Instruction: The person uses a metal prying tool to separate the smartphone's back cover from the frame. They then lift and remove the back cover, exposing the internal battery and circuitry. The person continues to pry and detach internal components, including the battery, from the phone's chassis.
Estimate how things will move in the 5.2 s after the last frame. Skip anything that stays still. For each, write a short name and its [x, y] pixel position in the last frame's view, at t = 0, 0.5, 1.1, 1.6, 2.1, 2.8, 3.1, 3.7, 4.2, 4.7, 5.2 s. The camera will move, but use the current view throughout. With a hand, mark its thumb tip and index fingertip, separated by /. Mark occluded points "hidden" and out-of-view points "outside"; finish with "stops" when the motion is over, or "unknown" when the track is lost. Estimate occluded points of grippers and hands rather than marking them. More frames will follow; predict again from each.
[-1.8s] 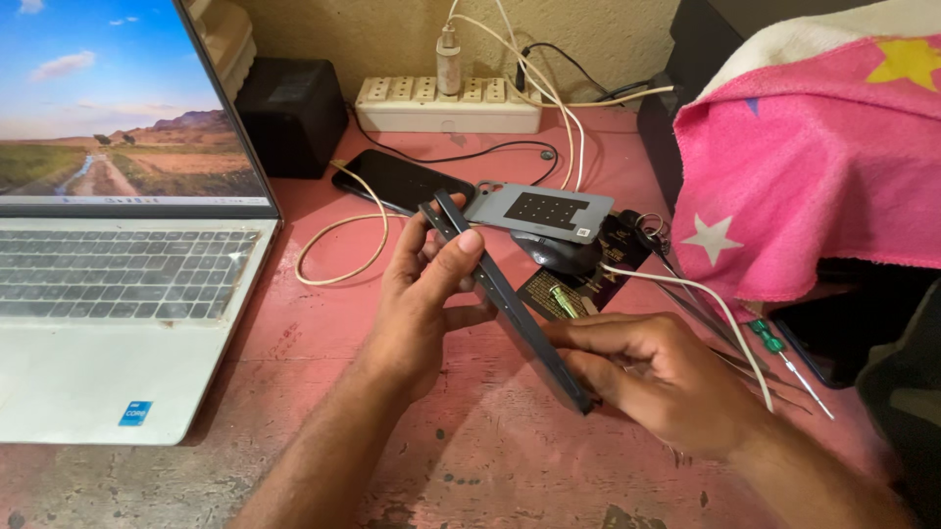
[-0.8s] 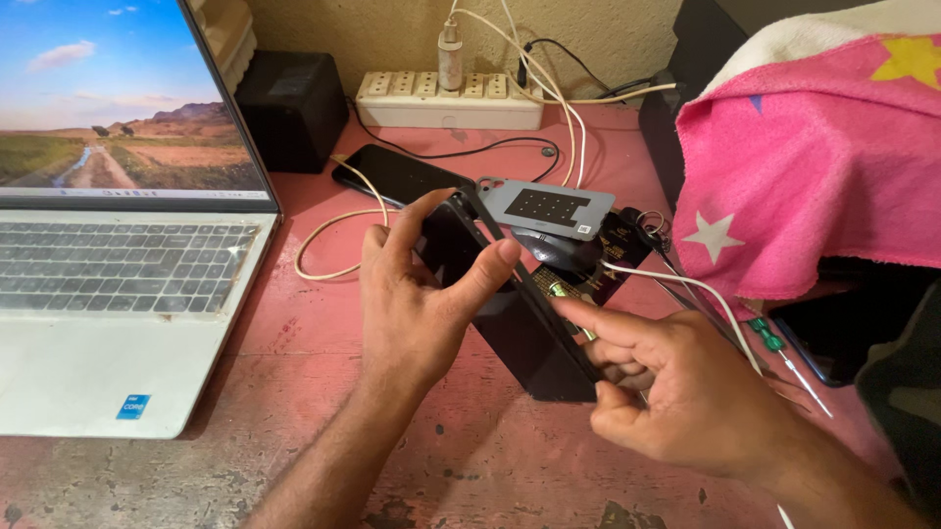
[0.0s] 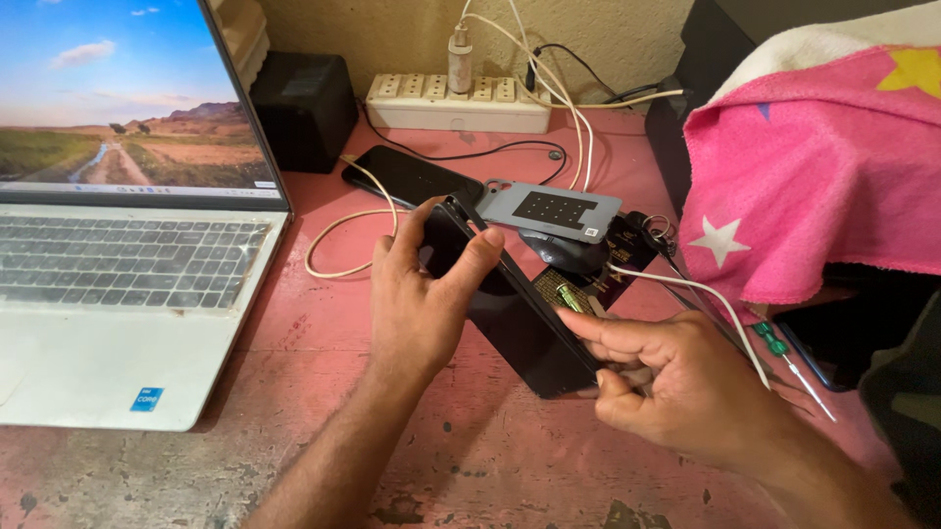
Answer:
black smartphone body with battery: [512, 304] [502, 305] [496, 307] [512, 305] [509, 307] [507, 306] [503, 291] [546, 331] [569, 351] [582, 327] [594, 321]
dark phone back frame cover: [526, 289] [516, 289] [510, 288] [530, 280] [536, 277] [524, 282] [511, 282] [543, 321] [586, 343] [613, 330] [626, 325]
left hand: [497, 240]/[442, 202] [477, 232]/[432, 205] [471, 230]/[449, 220] [517, 243]/[454, 192] [508, 247]/[449, 193] [495, 239]/[430, 211] [472, 233]/[438, 206] [357, 269]/[542, 202] [587, 406]/[563, 223] [620, 408]/[564, 203] [618, 406]/[560, 208]
right hand: [602, 392]/[555, 310] [596, 378]/[561, 319] [604, 353]/[567, 327] [599, 370]/[570, 313] [598, 375]/[564, 323] [596, 353]/[571, 318] [578, 344]/[557, 292] [578, 368]/[606, 246] [596, 318]/[668, 189] [621, 333]/[647, 217] [641, 299]/[646, 220]

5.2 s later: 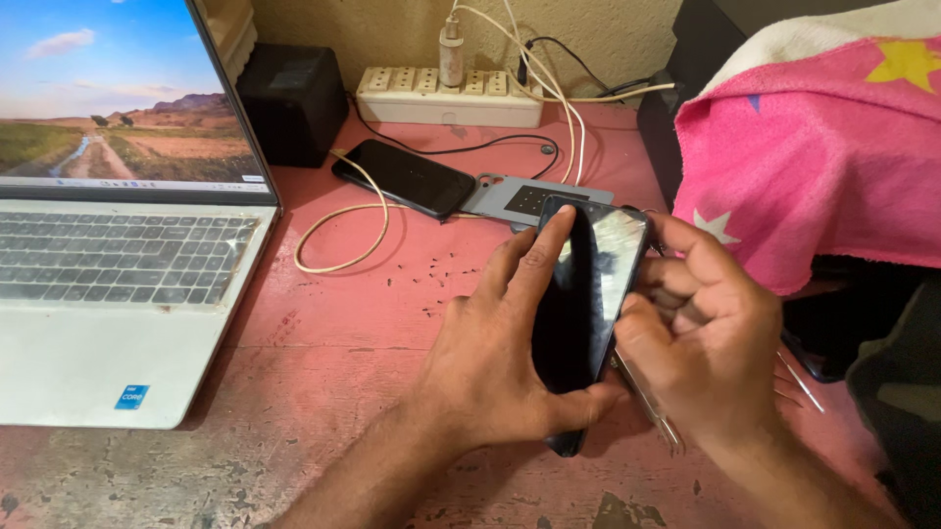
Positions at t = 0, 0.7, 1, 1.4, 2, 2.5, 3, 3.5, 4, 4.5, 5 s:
black smartphone body with battery: [584, 316] [605, 311] [606, 312] [586, 299] [555, 296] [526, 272] [523, 300] [523, 298] [524, 302] [517, 311] [529, 333]
dark phone back frame cover: [616, 320] [613, 308] [612, 302] [611, 295] [577, 274] [531, 269] [529, 292] [529, 293] [530, 298] [533, 304] [549, 323]
left hand: [607, 401]/[551, 203] [638, 403]/[536, 227] [632, 399]/[538, 222] [615, 368]/[512, 222] [604, 349]/[496, 215] [541, 285]/[480, 185] [466, 292]/[516, 199] [520, 370]/[514, 186] [504, 382]/[517, 190] [498, 358]/[518, 201] [511, 318]/[547, 235]
right hand: [631, 294]/[637, 216] [658, 254]/[649, 220] [672, 244]/[649, 221] [667, 260]/[639, 229] [640, 306]/[627, 265] [554, 377]/[553, 271] [528, 422]/[533, 278] [543, 404]/[565, 260] [545, 410]/[569, 263] [545, 411]/[565, 253] [552, 411]/[560, 243]

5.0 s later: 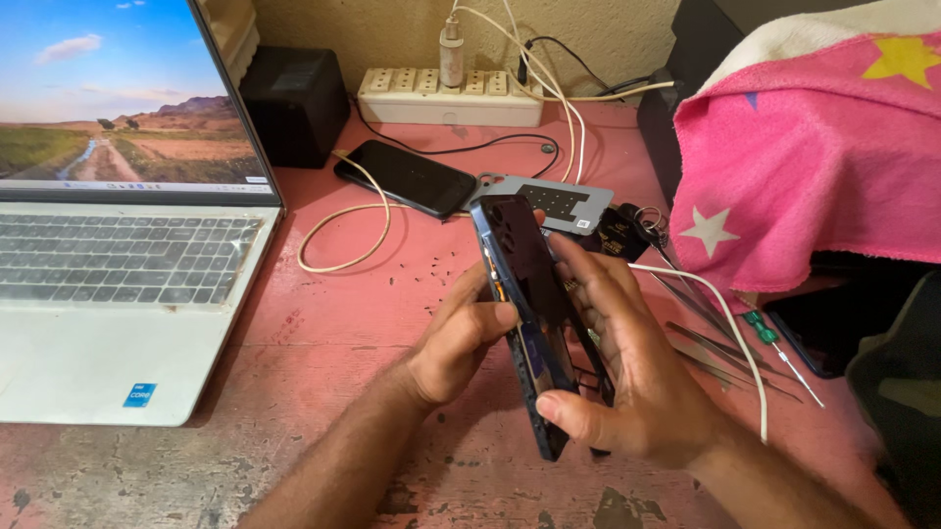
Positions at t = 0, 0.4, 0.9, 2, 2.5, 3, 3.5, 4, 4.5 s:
black smartphone body with battery: [526, 331] [523, 332] [518, 338] [521, 344] [514, 324] [498, 328] [542, 357] stops
dark phone back frame cover: [545, 320] [544, 323] [544, 326] [553, 337] [531, 313] [519, 309] [565, 347] stops
straight metal tweezers: [720, 350] [720, 350] [720, 350] [720, 350] [663, 339] [656, 286] [658, 299] [623, 333] [599, 368]
orange flex ribbon cable: hidden hidden hidden hidden [522, 344] [505, 343] [549, 380] [550, 387] [552, 389]
left hand: [507, 315]/[544, 233] [494, 316]/[537, 241] [495, 293]/[519, 204] [495, 290]/[537, 213] [453, 261]/[508, 213] [431, 252]/[515, 219] [485, 271]/[568, 263] [489, 277]/[571, 289] [490, 282]/[552, 257]
right hand: [548, 407]/[557, 240] [546, 409]/[551, 271] [538, 394]/[553, 255] [515, 410]/[561, 261] [654, 310]/[654, 304] [663, 294]/[674, 294] [611, 291]/[644, 274] [570, 320]/[618, 309] [555, 345]/[596, 341]

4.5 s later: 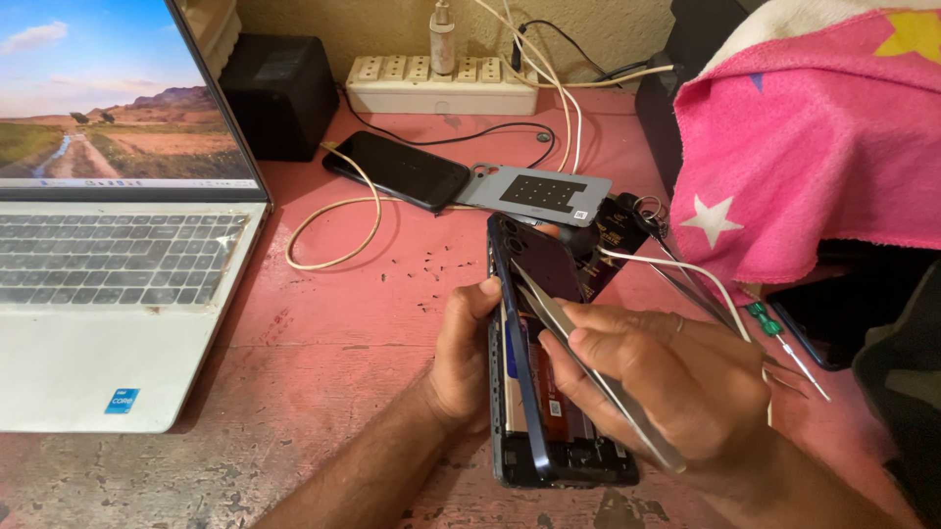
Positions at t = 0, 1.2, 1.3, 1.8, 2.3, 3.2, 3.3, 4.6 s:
black smartphone body with battery: [541, 360] [531, 355] [536, 356] [528, 351] [533, 354] [548, 367] [530, 367] [529, 336]
dark phone back frame cover: [562, 348] [562, 344] [567, 346] [548, 344] [554, 344] [595, 371] [649, 338] [630, 322]
straight metal tweezers: [600, 370] [607, 296] [607, 297] [737, 250] [650, 304] [633, 221] [657, 205] [655, 220]
orange flex ribbon cable: [551, 389] [559, 378] [565, 381] [538, 378] [542, 381] hidden hidden [535, 360]
left hand: [485, 280]/[549, 251] [487, 285]/[545, 229] [494, 289]/[548, 233] [465, 267]/[567, 265] [474, 269]/[565, 266] [554, 334]/[560, 210] [551, 349]/[572, 219] [519, 303]/[542, 204]
right hand: [553, 346]/[596, 342] [528, 420]/[572, 272] [523, 443]/[579, 269] [752, 232]/[661, 206] [640, 305]/[596, 277] [569, 372]/[575, 223] [620, 332]/[589, 215] [606, 296]/[626, 228]

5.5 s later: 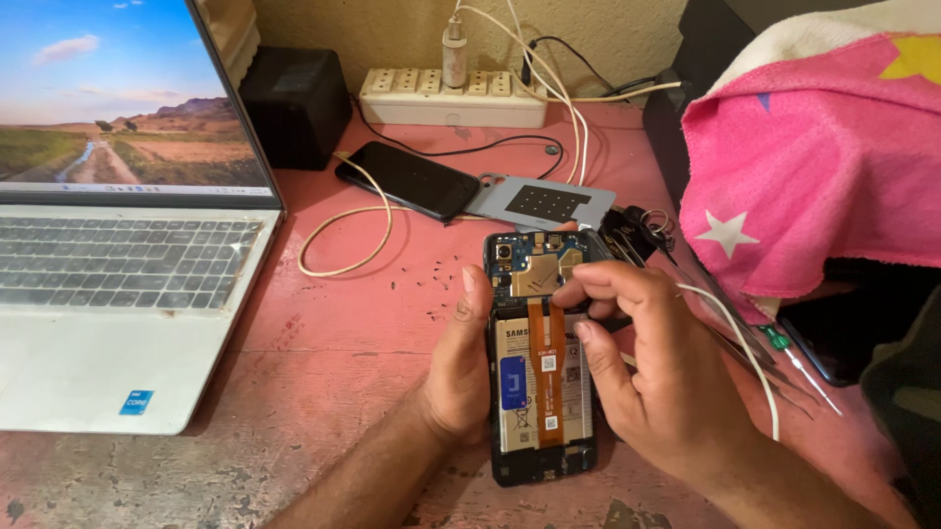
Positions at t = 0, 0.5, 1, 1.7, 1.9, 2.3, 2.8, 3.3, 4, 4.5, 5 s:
black smartphone body with battery: [538, 356] [543, 364] [522, 346] [535, 358] [536, 358] [539, 359] [544, 353] [565, 333] [560, 330] [563, 329] [546, 344]
straight metal tweezers: [703, 298] [738, 352] stops
orange flex ribbon cable: [548, 376] [550, 384] [528, 361] [543, 379] [543, 377] [546, 380] [554, 373] hidden hidden hidden [559, 366]
left hand: [461, 268]/[582, 279] [468, 272]/[584, 299] [418, 248]/[570, 280] [446, 266]/[586, 293] [446, 263]/[583, 286] [458, 272]/[584, 283] [470, 295]/[568, 229] [557, 395]/[563, 219] [565, 411]/[532, 207] [566, 401]/[540, 215] [460, 267]/[539, 216]
right hand: [576, 331]/[586, 271] [564, 352]/[560, 294] [585, 336]/[584, 317] [602, 305]/[608, 274] [592, 315]/[593, 276] [589, 319]/[611, 273] [586, 321]/[587, 302] [587, 317]/[597, 289] [578, 336]/[581, 299] [602, 333]/[600, 313] [606, 298]/[609, 266]

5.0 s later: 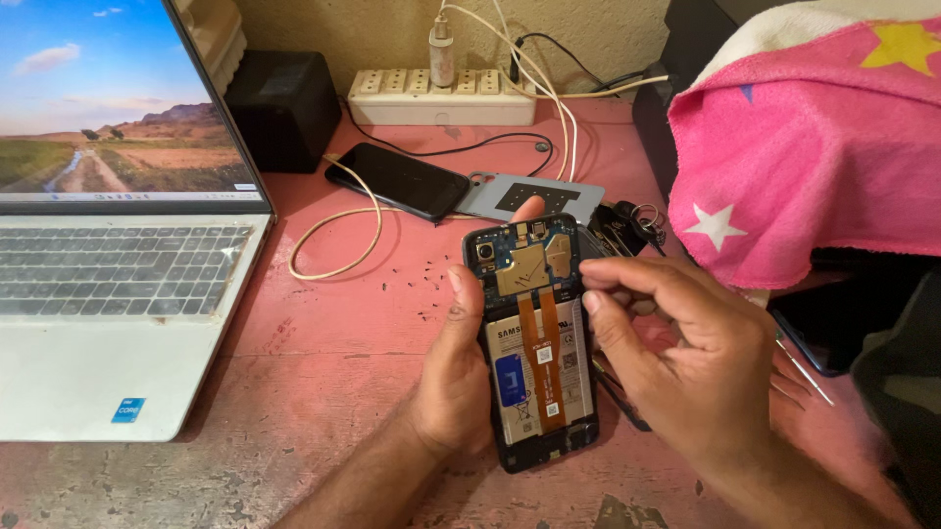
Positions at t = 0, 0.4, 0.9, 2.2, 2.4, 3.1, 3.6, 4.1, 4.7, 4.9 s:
black smartphone body with battery: [532, 342] [549, 346] [564, 348] [512, 340] [504, 335] [490, 323] [507, 329] [511, 327] [487, 308] [474, 308]
orange flex ribbon cable: [545, 364] [565, 368] [575, 367] [528, 370] [526, 390] [593, 476] hidden hidden [625, 364] [625, 364]
left hand: [443, 267]/[525, 214] [484, 322]/[549, 221] [518, 354]/[544, 219] [405, 261]/[532, 256] [400, 249]/[541, 253] [389, 254]/[524, 253] [419, 275]/[541, 267] [434, 287]/[542, 261] [472, 347]/[479, 200] [457, 343]/[449, 191]
right hand: [592, 295]/[594, 263] [585, 298]/[588, 274] [606, 295]/[602, 276] [533, 457]/[504, 325] [545, 410]/[550, 389] [539, 413]/[529, 390] [520, 386]/[550, 314] [523, 369]/[527, 329] [513, 403]/[531, 384] [509, 405]/[520, 388]

